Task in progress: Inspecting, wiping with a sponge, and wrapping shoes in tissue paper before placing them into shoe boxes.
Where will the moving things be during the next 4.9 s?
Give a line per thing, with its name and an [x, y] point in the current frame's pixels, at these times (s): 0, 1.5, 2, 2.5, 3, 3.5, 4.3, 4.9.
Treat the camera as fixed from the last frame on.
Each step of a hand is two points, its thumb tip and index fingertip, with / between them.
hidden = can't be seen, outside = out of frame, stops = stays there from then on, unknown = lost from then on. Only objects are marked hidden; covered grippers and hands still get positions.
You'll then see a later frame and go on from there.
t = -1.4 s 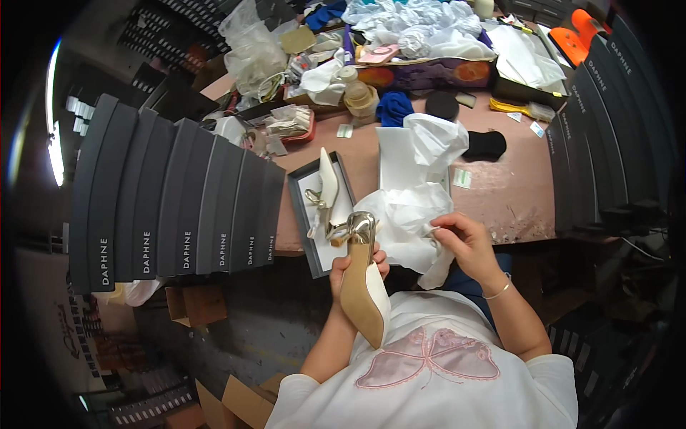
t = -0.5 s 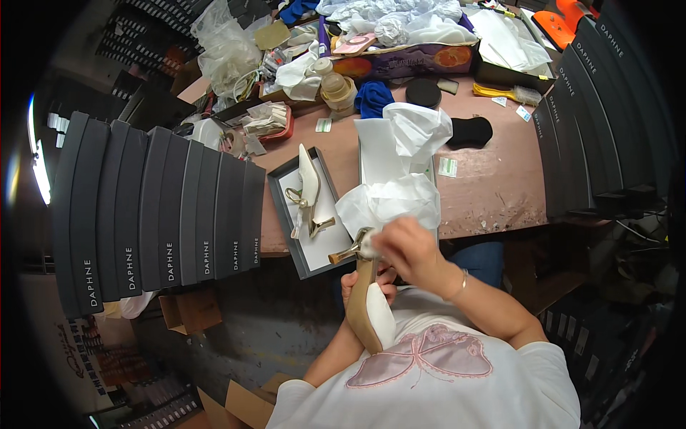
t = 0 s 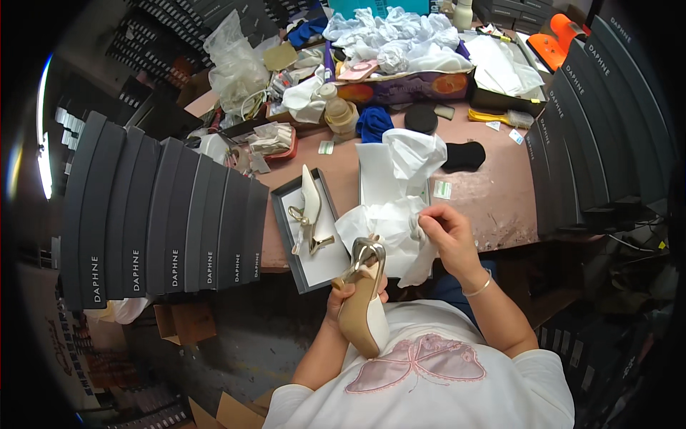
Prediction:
white slingback shoe with gold heel: [364, 300] [427, 221] [415, 228] [399, 225] [431, 216] [509, 226] [426, 247] [404, 224]
white slingback shoe with gold heel: [310, 208] [319, 209] [371, 247] [356, 245] [340, 195] [326, 213] stops
small off-white wiping cloth: [417, 225] [496, 151] stops
white tissue wrapping sleeve: [414, 154] [414, 154] [414, 154] [414, 154] [414, 154] [431, 121] [378, 163] [364, 155]
left hand: [349, 289]/[374, 266] [332, 236]/[324, 221] [384, 277]/[374, 250] [364, 275]/[355, 250] [345, 208]/[336, 180] [421, 121]/[405, 125] [407, 212]/[412, 197] [363, 217]/[357, 202]
right hand: [418, 224]/[414, 222] [463, 234]/[431, 238] [452, 241]/[419, 247] [433, 236]/[401, 243] [453, 252]/[431, 223] [531, 279]/[512, 218] [427, 269]/[427, 219] [409, 237]/[392, 211]

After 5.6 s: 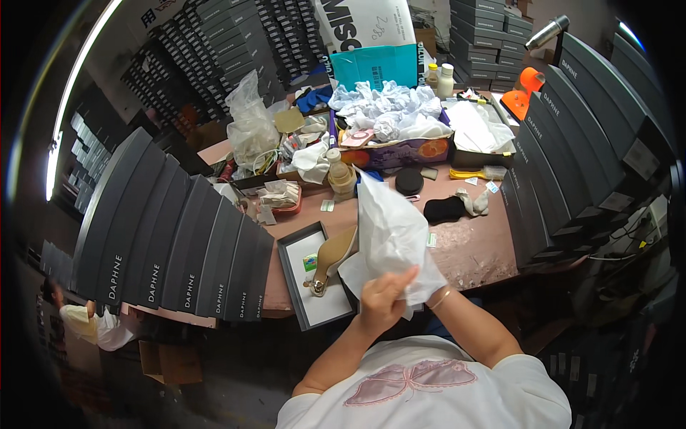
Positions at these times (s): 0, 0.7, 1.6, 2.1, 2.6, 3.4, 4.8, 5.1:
white tissue wrapping sleeve: [394, 236] [411, 248] [417, 244] [388, 244] [424, 244] [482, 255] [389, 291] [389, 291]
white tissue wrapping sleeve: [355, 277] [355, 277] [355, 277] [355, 277] [355, 277] [387, 261] [385, 213] [380, 226]
left hand: [400, 288]/[415, 265] [407, 320]/[388, 281] [395, 298]/[386, 272] [378, 283]/[366, 268] [423, 287]/[421, 269] [378, 244]/[380, 230] [395, 282]/[400, 270] [374, 260]/[357, 240]
right hand: [396, 254]/[394, 232] [410, 263]/[405, 235] [420, 260]/[407, 239] [443, 277]/[404, 268] [440, 278]/[438, 264] [486, 264]/[484, 249] [409, 260]/[408, 241] [411, 224]/[408, 214]

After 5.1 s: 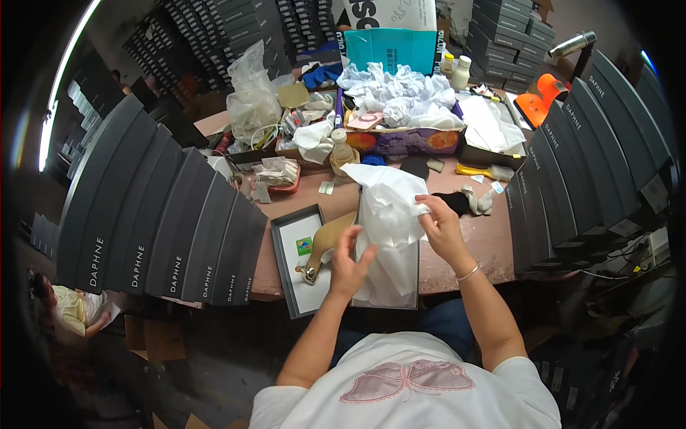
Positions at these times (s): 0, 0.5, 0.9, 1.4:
white slingback shoe with gold heel: [326, 243] [317, 259] [338, 240] [369, 212]
white tissue wrapping sleeve: [388, 220] [202, 261] [226, 273] [277, 293]
white paper divider strip: hidden [328, 220] [343, 210] hidden
left hand: [374, 253]/[357, 229] [181, 299]/[170, 290] [250, 315]/[245, 296] [304, 306]/[293, 269]
right hand: [417, 218]/[414, 207] [335, 255]/[314, 239] [332, 246]/[317, 229] [382, 198]/[375, 185]

